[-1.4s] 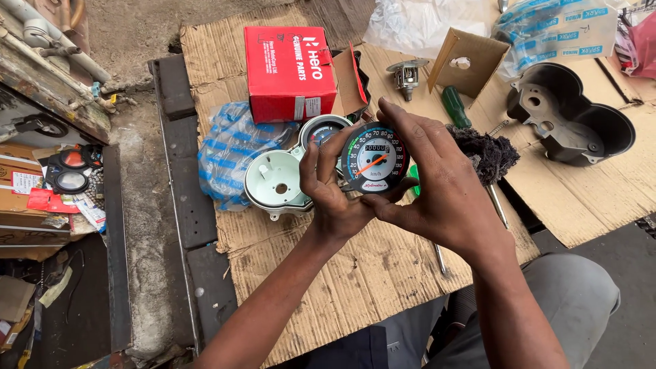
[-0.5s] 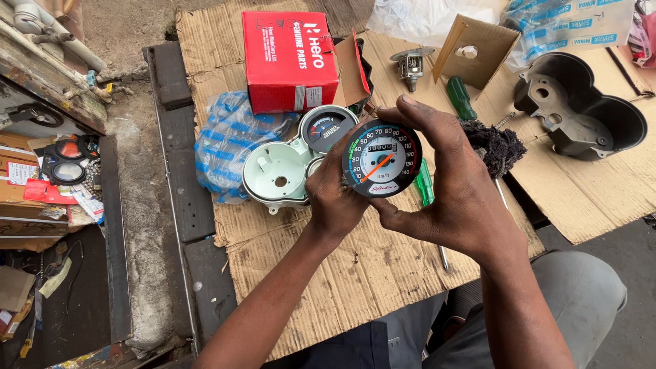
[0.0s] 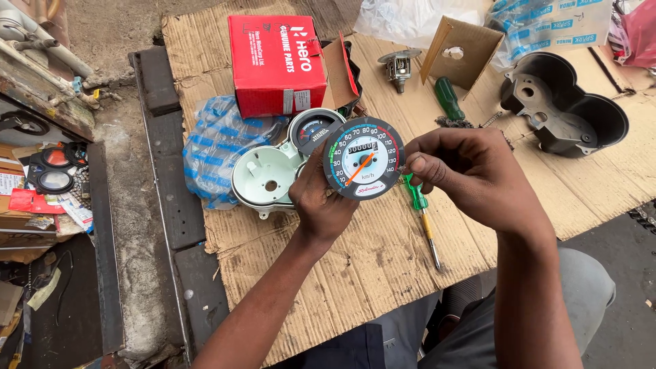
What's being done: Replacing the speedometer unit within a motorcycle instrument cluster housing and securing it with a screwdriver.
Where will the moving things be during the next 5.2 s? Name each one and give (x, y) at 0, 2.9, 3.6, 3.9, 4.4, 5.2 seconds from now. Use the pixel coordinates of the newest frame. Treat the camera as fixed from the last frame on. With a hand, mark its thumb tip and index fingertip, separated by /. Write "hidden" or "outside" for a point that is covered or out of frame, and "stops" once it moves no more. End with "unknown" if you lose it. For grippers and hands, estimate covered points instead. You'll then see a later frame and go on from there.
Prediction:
round speedometer gauge with orange needle: (364, 159) (438, 176) (278, 152) (279, 154) (272, 161) (259, 148)
white instrument cluster housing with wires: (292, 164) (323, 154) (289, 172) (282, 174) (285, 167) (266, 150)
left hand: (372, 170)/(343, 135) (324, 225)/(271, 142) (313, 211)/(252, 133) (313, 212)/(253, 134) (312, 209)/(255, 135) (302, 209)/(211, 126)
right hand: (408, 165)/(405, 148) (434, 218)/(427, 121) (303, 188)/(252, 127) (301, 190)/(248, 128) (306, 189)/(253, 126) (310, 176)/(307, 148)

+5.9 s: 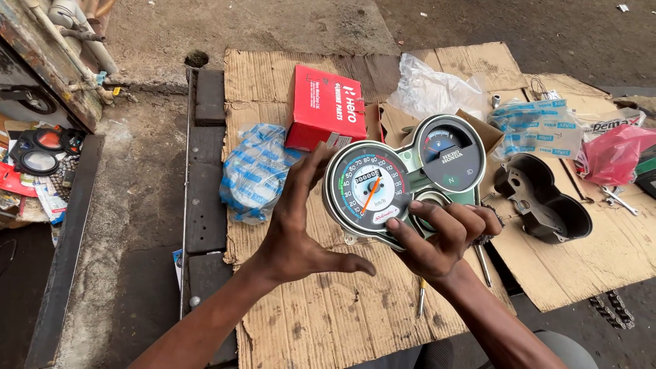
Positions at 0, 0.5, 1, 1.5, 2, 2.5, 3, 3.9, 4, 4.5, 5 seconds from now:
round speedometer gauge with orange needle: (372, 188) (400, 278) (427, 291) (423, 285) hidden hidden hidden hidden hidden hidden hidden
white instrument cluster housing with wires: (412, 180) (426, 252) (441, 257) (437, 252) (447, 250) (426, 187) (375, 208) (366, 208) stops
small metal screw: hidden hidden hidden hidden hidden hidden hidden (416, 189) (416, 189) (414, 192) (432, 170)
left hand: (367, 275)/(322, 148) (365, 311)/(387, 274) (374, 342)/(412, 271) (370, 334)/(396, 257) (367, 320)/(444, 139) (438, 165)/(442, 137) (376, 173)/(384, 166) (358, 169)/(368, 171) stops
right hand: (382, 225)/(389, 225) (415, 307)/(438, 299) (467, 307)/(485, 308) (435, 315)/(469, 316) (450, 290)/(504, 243) (456, 208)/(451, 168) (400, 205)/(393, 189) (431, 207)/(438, 189) (440, 206)/(441, 192) (413, 199)/(414, 192) (432, 179)/(435, 173)

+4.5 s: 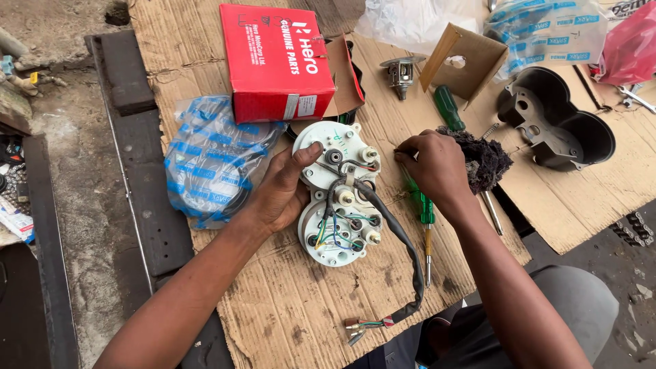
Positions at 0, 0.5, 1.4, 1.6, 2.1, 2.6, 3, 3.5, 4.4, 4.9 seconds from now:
white instrument cluster housing with wires: (338, 195) (332, 194) (321, 192) (324, 193) (332, 191) stops
small metal screw: (397, 153) (412, 132) hidden hidden (328, 149) (329, 147) stops
right hand: (396, 159)/(398, 150) (415, 140)/(417, 130) (322, 155)/(325, 133) (327, 156)/(330, 138) (334, 173)/(336, 147) (332, 168)/(340, 148) (338, 154)/(349, 147) (335, 163)/(337, 139) (344, 170)/(340, 145) (346, 165)/(331, 141)

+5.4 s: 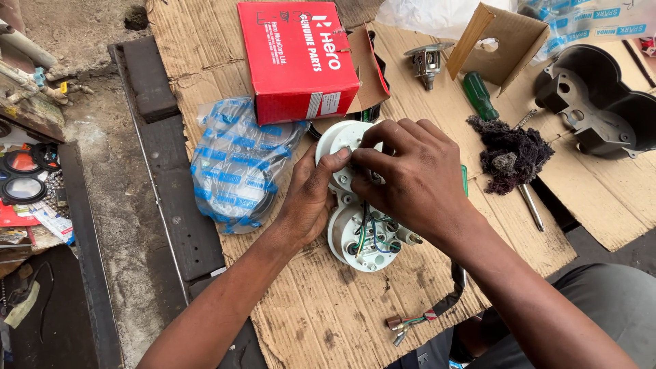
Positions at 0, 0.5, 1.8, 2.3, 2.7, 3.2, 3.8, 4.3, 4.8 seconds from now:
small metal screw: (381, 134) (412, 120) (362, 158) (368, 165) hidden hidden hidden hidden hidden
left hand: (340, 152)/(351, 140) (344, 154)/(352, 140) (352, 165)/(353, 142) (359, 175)/(354, 146) (359, 177)/(352, 147) (355, 174)/(352, 147) (358, 180)/(350, 147) stops
right hand: (358, 179)/(359, 161) (423, 113)/(423, 114) (368, 175)/(371, 153) (374, 184)/(377, 158) (376, 188)/(383, 172) (371, 195)/(370, 170) (374, 185)/(383, 158) (375, 187)/(378, 160) (370, 192)/(377, 163)

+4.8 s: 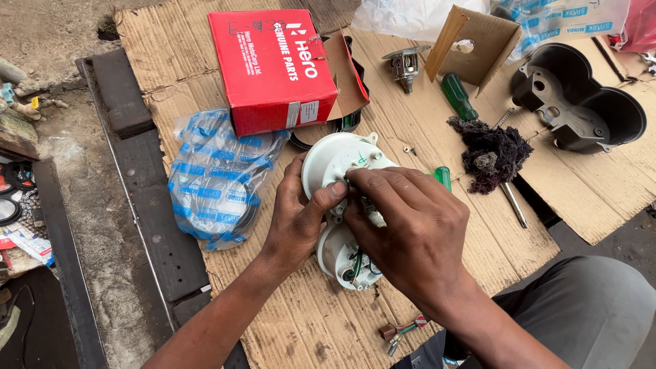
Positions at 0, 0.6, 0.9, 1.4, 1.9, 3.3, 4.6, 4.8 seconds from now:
green-handled screwdriver with yellow shaft sleeve: (447, 217) hidden hidden hidden hidden (468, 165) (456, 145) (414, 146)
left hand: (339, 188)/(331, 153) (337, 181)/(332, 154) (331, 172)/(329, 152) (335, 173)/(331, 153) (333, 175)/(332, 154) (335, 169)/(338, 150) (332, 167)/(336, 150) (328, 165)/(333, 149)
right hand: (352, 201)/(357, 172) (353, 187)/(362, 167) (354, 189)/(353, 162) (353, 178)/(355, 159) (354, 196)/(347, 167) (469, 157)/(527, 92) (407, 159)/(396, 99) (378, 128)/(413, 71)

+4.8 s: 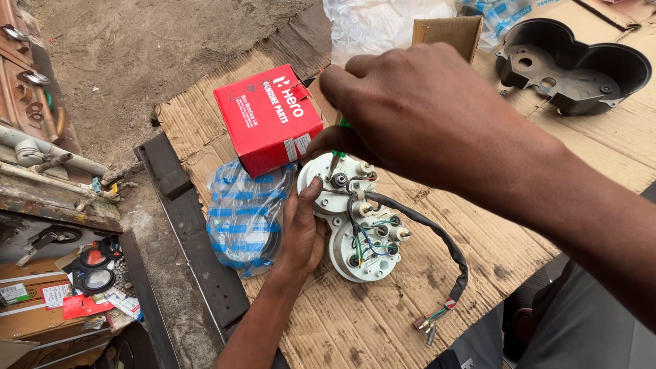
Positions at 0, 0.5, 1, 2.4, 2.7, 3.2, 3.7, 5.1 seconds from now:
green-handled screwdriver with yellow shaft sleeve: (339, 150) (338, 155) (350, 155) (340, 167) (340, 169) (349, 165) (351, 165) (355, 164)
right hand: (321, 143)/(339, 95) (377, 136)/(366, 116) (381, 133)/(391, 119) (376, 153)/(396, 146) (376, 151)/(341, 124) (372, 166)/(344, 129) (374, 160)/(370, 133) (384, 163)/(372, 129)

